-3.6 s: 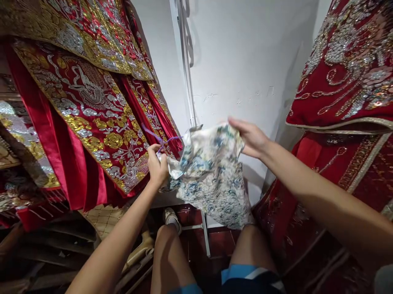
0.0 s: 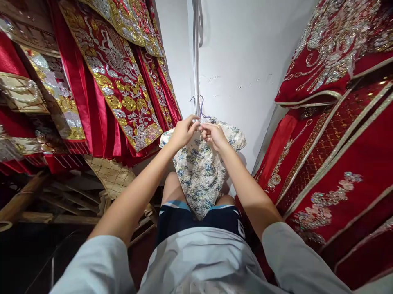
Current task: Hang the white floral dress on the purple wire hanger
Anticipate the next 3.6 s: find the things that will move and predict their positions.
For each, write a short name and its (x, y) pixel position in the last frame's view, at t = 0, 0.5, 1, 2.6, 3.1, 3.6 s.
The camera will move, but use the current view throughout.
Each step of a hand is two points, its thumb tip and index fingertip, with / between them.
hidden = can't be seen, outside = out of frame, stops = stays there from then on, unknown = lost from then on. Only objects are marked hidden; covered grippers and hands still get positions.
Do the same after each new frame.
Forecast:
white floral dress: (201, 167) (197, 156) (209, 173) (200, 164) (204, 166) (204, 168)
purple wire hanger: (201, 117) (201, 117) (201, 117) (207, 127) (205, 125) (206, 121)
right hand: (200, 122)/(200, 129) (204, 162)/(204, 170) (215, 164)/(217, 170) (222, 140)/(224, 142) (235, 136)/(242, 125) (233, 126)/(234, 121)

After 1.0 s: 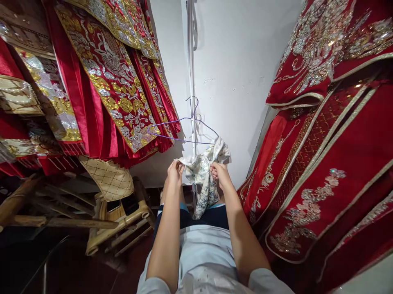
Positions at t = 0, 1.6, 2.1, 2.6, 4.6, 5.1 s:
white floral dress: (205, 171) (196, 164) (200, 165) (200, 167) (174, 158) (192, 161)
purple wire hanger: (187, 130) (202, 127) (201, 126) (202, 121) hidden hidden
left hand: (177, 154)/(183, 158) (182, 127)/(184, 126) (178, 128)/(180, 131) (174, 128)/(173, 137) unknown
right hand: (210, 163)/(212, 169) (218, 140)/(219, 141) (230, 135)/(236, 124) (227, 126)/(228, 121) (186, 195)/(170, 172) (223, 161)/(215, 165)

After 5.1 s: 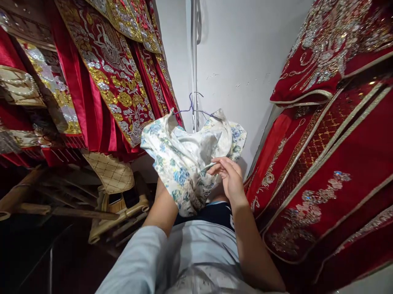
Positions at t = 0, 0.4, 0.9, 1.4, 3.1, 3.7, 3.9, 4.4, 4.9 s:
white floral dress: (189, 159) (187, 165) (187, 162) (192, 158) (200, 156) (205, 184) (199, 189) (195, 186) (187, 174)
right hand: (221, 160)/(213, 164) (197, 171)/(203, 179) (195, 178)/(196, 184) (193, 168)/(195, 174) (196, 158)/(198, 164) (195, 173)/(197, 168) (196, 169)/(196, 164) (205, 166)/(205, 165) (207, 141)/(203, 135)

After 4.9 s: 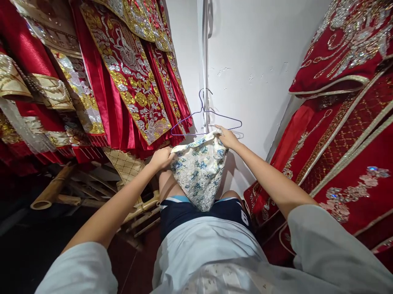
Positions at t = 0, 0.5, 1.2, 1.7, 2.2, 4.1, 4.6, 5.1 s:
white floral dress: (200, 170) (207, 165) (210, 160) (207, 156) (207, 159) (201, 150) (209, 155) (204, 152)
purple wire hanger: (205, 123) (205, 123) (208, 120) (204, 118) (205, 120) (202, 108) (207, 121) (209, 122)
left hand: (174, 153)/(172, 157) (175, 136)/(176, 136) (185, 123)/(187, 124) (175, 134)/(173, 132) (178, 147)/(175, 142) unknown
right hand: (219, 137)/(215, 130) (226, 138)/(228, 140) (243, 124)/(241, 124) (221, 130)/(220, 134) (228, 127)/(223, 131) (250, 114)/(247, 119) (249, 123)/(243, 129) (219, 163)/(218, 169)

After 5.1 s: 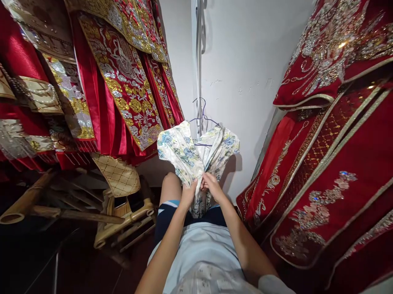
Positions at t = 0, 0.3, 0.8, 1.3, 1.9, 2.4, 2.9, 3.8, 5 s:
white floral dress: (198, 160) (197, 165) (200, 159) (200, 155) (198, 140) (202, 134) (200, 136) (193, 154) (208, 183)
right hand: (212, 171)/(211, 177) (204, 175)/(205, 185) (209, 175)/(207, 183) (204, 157)/(203, 162) (209, 126)/(206, 132) (207, 133)/(207, 141) (212, 135)/(213, 143) (197, 159)/(197, 167) (217, 178)/(201, 186)

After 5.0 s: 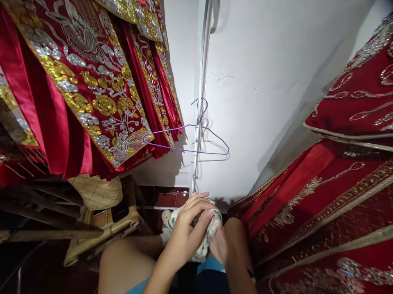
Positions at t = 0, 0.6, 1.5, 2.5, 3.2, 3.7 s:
white floral dress: (201, 230) (204, 216) (196, 205) (203, 214) (194, 196) (185, 181)
purple wire hanger: (192, 140) (192, 140) (192, 140) (192, 140) (192, 140) (211, 139)
right hand: (215, 221)/(193, 224) (212, 198)/(214, 206) (203, 154)/(202, 148) (214, 164)/(218, 170) (220, 166)/(220, 171) (216, 163)/(218, 171)

